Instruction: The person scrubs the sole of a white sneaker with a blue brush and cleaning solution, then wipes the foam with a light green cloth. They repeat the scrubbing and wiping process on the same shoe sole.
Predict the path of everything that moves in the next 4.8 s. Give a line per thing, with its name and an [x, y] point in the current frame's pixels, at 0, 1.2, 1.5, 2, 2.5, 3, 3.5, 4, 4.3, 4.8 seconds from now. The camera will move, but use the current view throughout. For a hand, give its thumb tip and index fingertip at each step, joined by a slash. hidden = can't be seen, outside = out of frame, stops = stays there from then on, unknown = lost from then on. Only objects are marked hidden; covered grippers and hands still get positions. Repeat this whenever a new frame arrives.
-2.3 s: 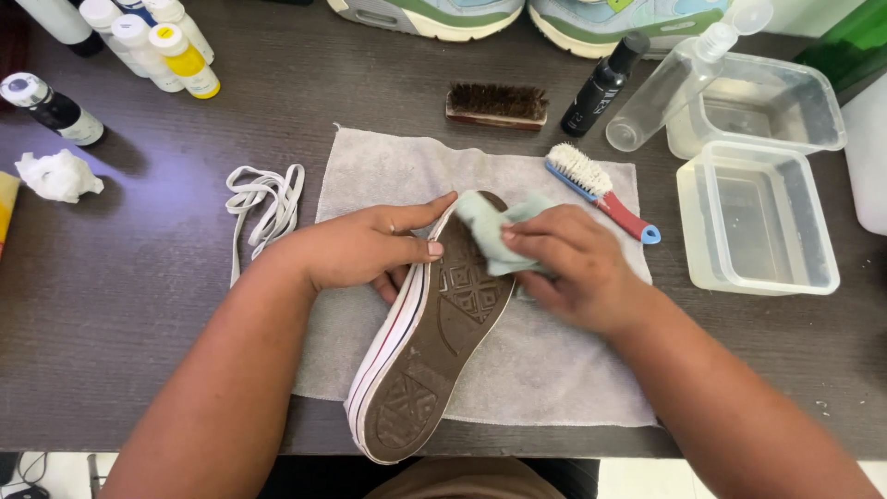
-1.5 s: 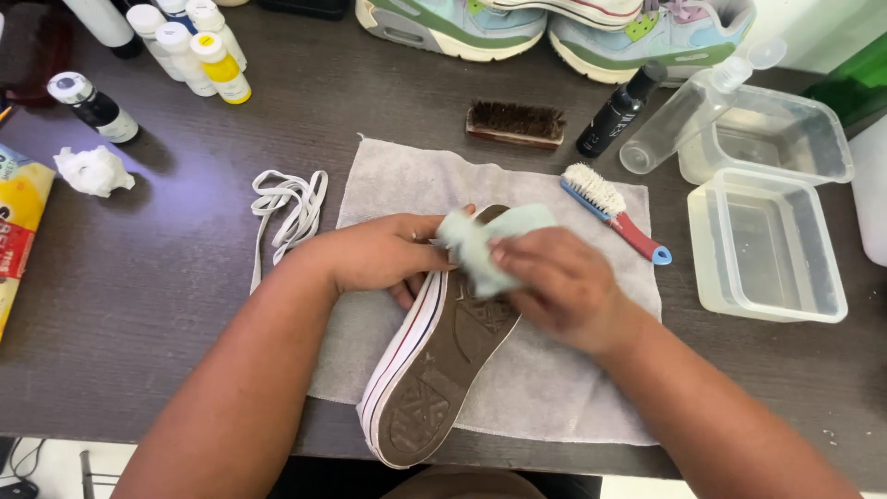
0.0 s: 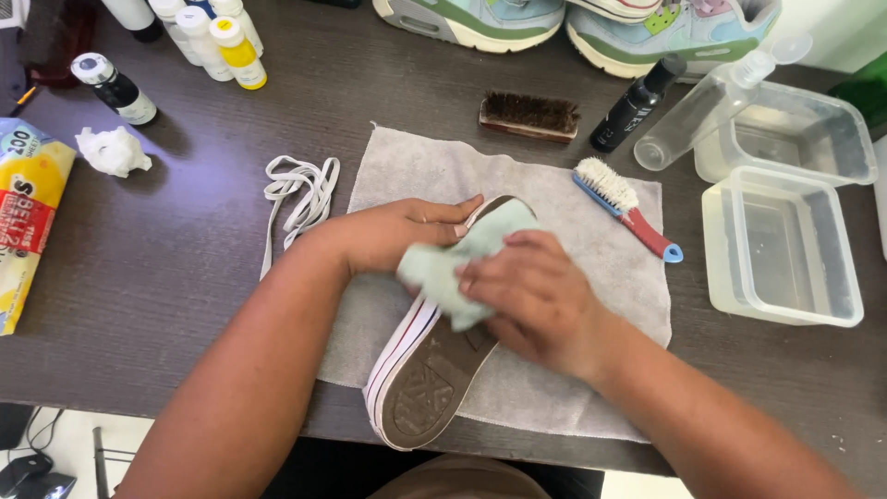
light green cloth: [464, 263] [451, 278] [466, 259] [461, 281] [524, 217] [475, 296] [470, 317] [519, 260] [461, 282] [463, 284]
left hand: [467, 242]/[486, 219] [452, 232]/[465, 235] [455, 231]/[472, 230] [464, 230]/[480, 225] [462, 234]/[474, 212] [466, 235]/[485, 209] [461, 236]/[477, 210] [463, 232]/[475, 207] [435, 256]/[487, 208] [443, 244]/[487, 209]
right hand: [470, 309]/[463, 295] [458, 322]/[439, 326] [476, 292]/[461, 285] [474, 331]/[455, 327] [531, 255]/[527, 230] [489, 356]/[468, 339] [481, 379]/[462, 352] [546, 244]/[528, 194] [467, 351]/[448, 309] [474, 346]/[444, 313]

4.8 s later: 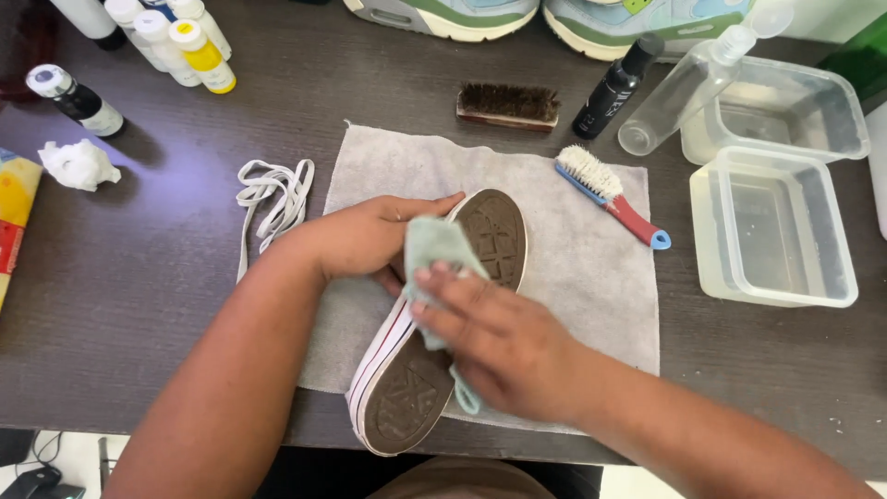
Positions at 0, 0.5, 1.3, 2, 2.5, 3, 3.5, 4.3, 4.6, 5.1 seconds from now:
light green cloth: [441, 281] [443, 276] [471, 260] [500, 224] [502, 230] [494, 246] [476, 257] [496, 236] [485, 253] [485, 242]
left hand: [422, 240]/[467, 201] [425, 238]/[465, 203] [440, 228]/[457, 215] stops
right hand: [456, 343]/[420, 312] [458, 338]/[425, 305] [467, 312]/[443, 274] [512, 238]/[502, 184] [512, 244]/[502, 191] [495, 281]/[477, 233] [475, 319]/[459, 276] [512, 257]/[490, 208] [502, 275]/[485, 221] [493, 247]/[484, 198]

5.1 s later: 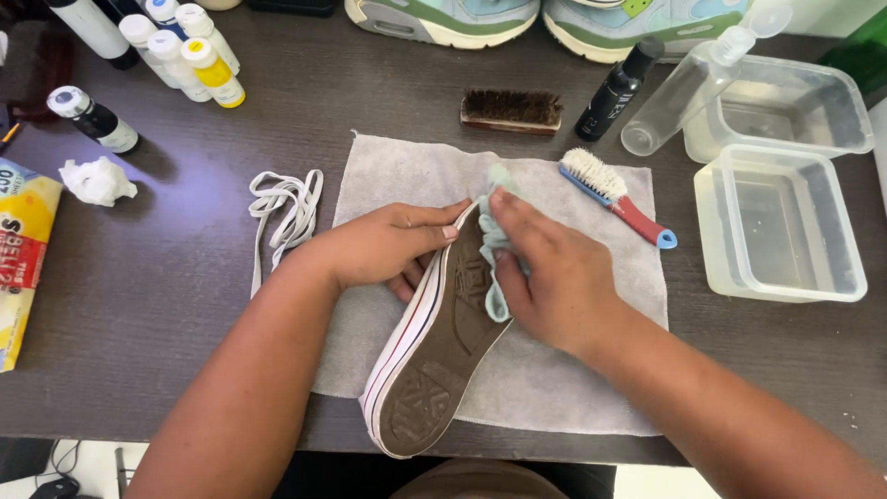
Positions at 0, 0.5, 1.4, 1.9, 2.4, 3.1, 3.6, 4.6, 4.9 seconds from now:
white sneaker with brown sole: [441, 328] [440, 330] [444, 327] [449, 324] [449, 324] [450, 323] [450, 323] [455, 309] [455, 302]
light green cloth: [496, 245] [491, 237] [515, 230] [635, 279] [805, 378] [835, 386] [856, 370] stops
blue and red scrub brush: [617, 198] [617, 198] [617, 198] [617, 198] [617, 198] [617, 198] [613, 192] [797, 183] [831, 201]
right hand: [503, 250]/[495, 202] [499, 261]/[485, 215] [523, 236]/[514, 187] [655, 313]/[658, 254] [831, 406]/[835, 363] [831, 387]/[881, 343] [639, 238]/[651, 198] [839, 220]/[838, 193] [854, 223]/[858, 204]

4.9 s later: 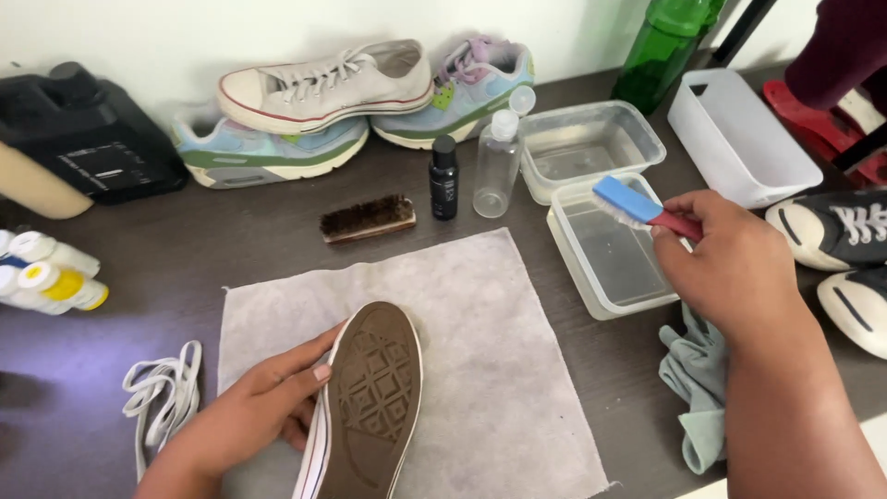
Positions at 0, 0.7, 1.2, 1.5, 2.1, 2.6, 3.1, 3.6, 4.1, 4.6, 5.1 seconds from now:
blue and red scrub brush: [651, 212] [640, 228] [652, 210] [667, 202] [657, 206] [657, 205] [651, 210] [651, 213] [659, 205] [648, 216] [645, 220]
right hand: [667, 232]/[668, 211] [657, 249]/[656, 221] [665, 231]/[667, 212] [679, 220]/[688, 196] [669, 225]/[674, 201] [671, 220]/[672, 199] [661, 220]/[663, 202] [661, 229]/[664, 203] [670, 222]/[675, 195] [660, 231]/[663, 204] [656, 230]/[658, 207]

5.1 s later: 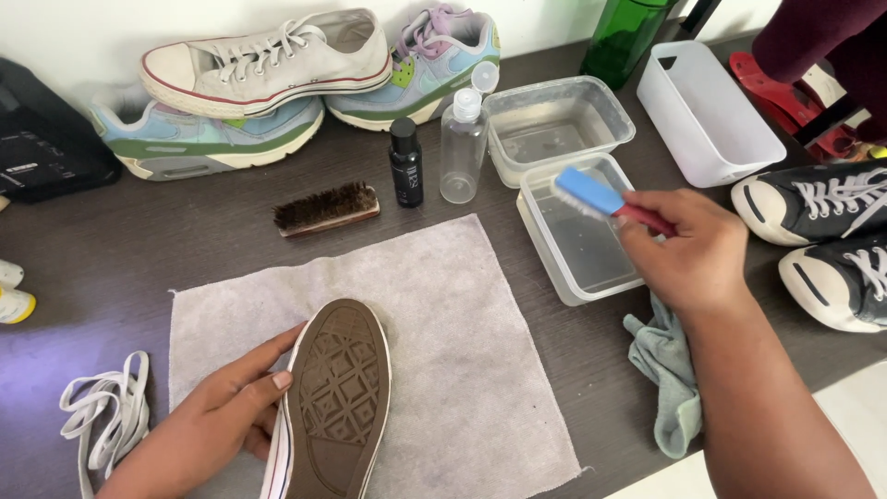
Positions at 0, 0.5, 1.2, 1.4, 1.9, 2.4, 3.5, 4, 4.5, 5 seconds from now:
white sneaker with brown sole: [328, 423] [329, 422] [329, 426] [327, 427] [327, 425] [327, 424] [328, 430] [327, 433] [326, 436] [319, 455]
blue and red scrub brush: [615, 205] [638, 192] [622, 204] [626, 202] [631, 199] [650, 187] [651, 186] [658, 184] [651, 184] [685, 177]
right hand: [626, 216]/[628, 192] [650, 207]/[658, 181] [634, 220]/[638, 194] [636, 216]/[644, 190] [642, 214]/[652, 189] [659, 207]/[672, 183] [660, 204]/[676, 177] [670, 205]/[683, 183] [659, 208]/[676, 177] [690, 210]/[721, 179]

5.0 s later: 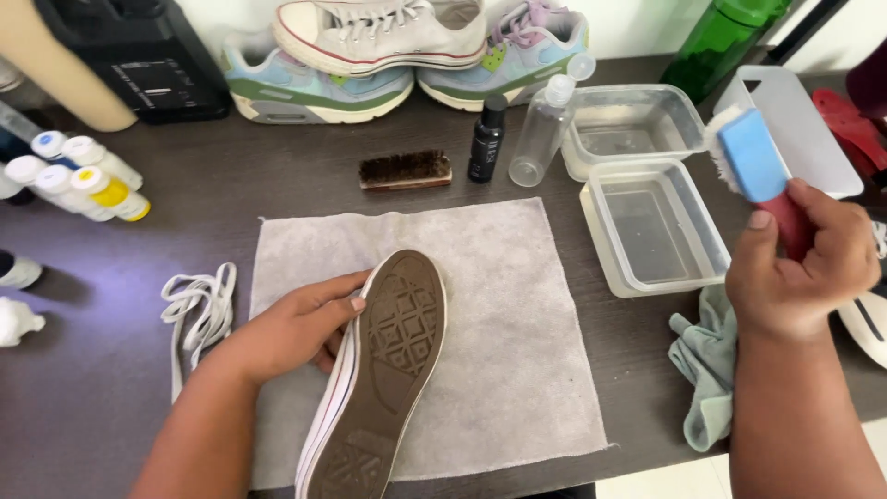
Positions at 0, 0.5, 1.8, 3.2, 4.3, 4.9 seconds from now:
blue and red scrub brush: [765, 183] [606, 212] [442, 271] [422, 306] [425, 339] [453, 280]
left hand: [360, 302]/[382, 276] [357, 302]/[387, 280] [352, 330]/[371, 265] stops
right hand: [766, 213]/[801, 190] [654, 252]/[634, 224] [456, 272]/[437, 250] [406, 266]/[423, 268] [411, 293]/[429, 298] [445, 245]/[457, 247]

